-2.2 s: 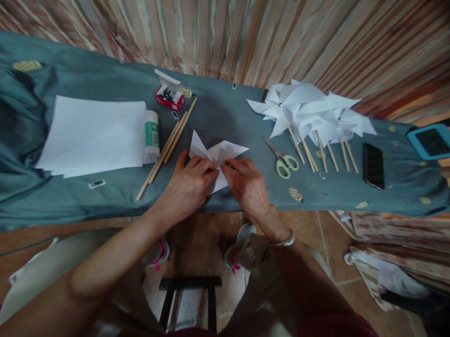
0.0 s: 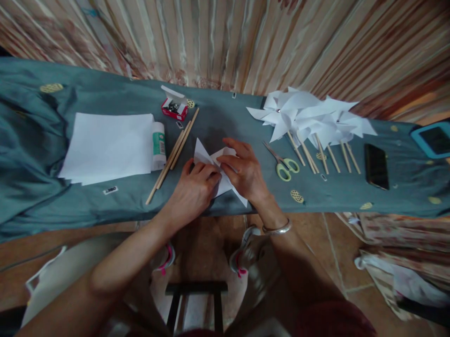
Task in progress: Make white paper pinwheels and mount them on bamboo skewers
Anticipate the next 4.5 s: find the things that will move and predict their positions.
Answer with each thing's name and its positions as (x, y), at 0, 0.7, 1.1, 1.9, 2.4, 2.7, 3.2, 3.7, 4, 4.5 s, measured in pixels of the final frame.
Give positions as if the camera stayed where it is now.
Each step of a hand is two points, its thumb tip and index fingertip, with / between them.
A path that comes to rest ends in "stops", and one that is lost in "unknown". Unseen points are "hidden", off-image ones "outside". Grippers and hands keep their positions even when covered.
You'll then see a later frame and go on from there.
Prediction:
right hand: (223, 163)/(215, 163) (223, 168)/(216, 170) (223, 171)/(217, 172) (226, 175)/(218, 175) (233, 179)/(217, 174) (233, 181)/(217, 174) (232, 180)/(217, 173) (233, 180)/(217, 173) (234, 175)/(221, 169) (236, 166)/(230, 157)

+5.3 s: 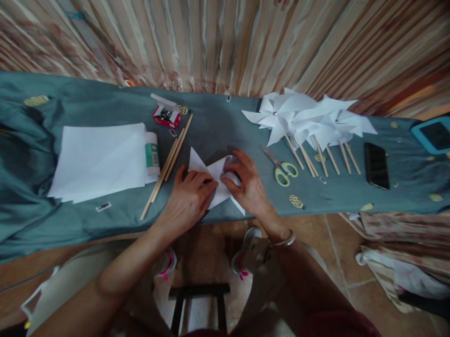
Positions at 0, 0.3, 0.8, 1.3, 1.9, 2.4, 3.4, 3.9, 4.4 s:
bamboo skewer: (174, 156) (174, 156) (174, 156) (174, 156) (174, 156) (180, 154) (193, 150) stops
left hand: (211, 191)/(217, 185) (211, 192)/(218, 185) (210, 192)/(217, 185) (209, 194)/(218, 186) (193, 183)/(193, 163) unknown
right hand: (224, 178)/(223, 172) (224, 177)/(223, 170) (224, 174)/(229, 154) (219, 176)/(225, 145) (216, 176)/(225, 146) (217, 177)/(230, 148) (220, 173)/(236, 145) (220, 173)/(249, 136) (221, 185)/(254, 138)

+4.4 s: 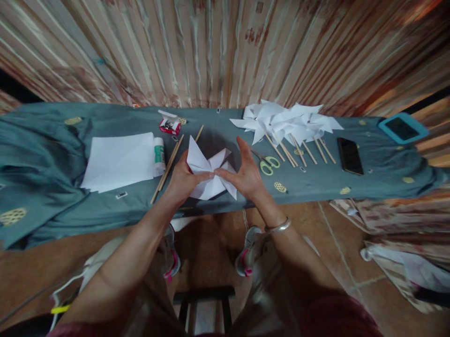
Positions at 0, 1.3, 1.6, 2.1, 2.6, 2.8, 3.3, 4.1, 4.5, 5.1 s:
white paper pinwheel without a stick: (213, 173) (212, 172) (212, 171) (214, 172) (212, 174) (209, 170) (202, 172) (209, 179) (197, 175) (80, 142)
left hand: (215, 174)/(202, 150) (213, 172)/(199, 155) (213, 172)/(200, 154) (217, 175)/(211, 171) (212, 175)/(207, 174) (207, 171)/(204, 170) (201, 174)/(196, 174) (207, 183)/(209, 183) (197, 175)/(190, 171) (81, 146)/(68, 134)
right hand: (213, 172)/(236, 136) (213, 171)/(221, 157) (213, 169)/(219, 158) (215, 170)/(221, 161) (209, 172)/(216, 163) (210, 168)/(214, 156) (237, 148)/(237, 148) (214, 154)/(220, 144) (243, 150)/(243, 148) (172, 140)/(168, 138)

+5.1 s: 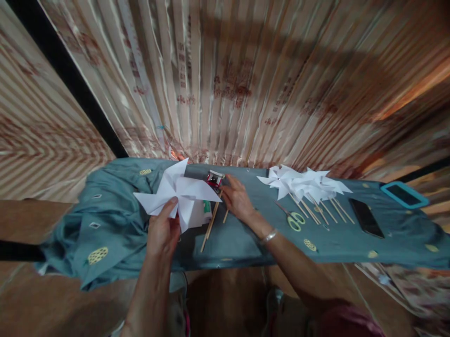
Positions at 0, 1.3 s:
white paper pinwheel without a stick: (176, 196) (192, 200)
left hand: (176, 199)/(171, 190) (195, 202)/(188, 200)
right hand: (223, 193)/(218, 190) (214, 180)/(213, 183)

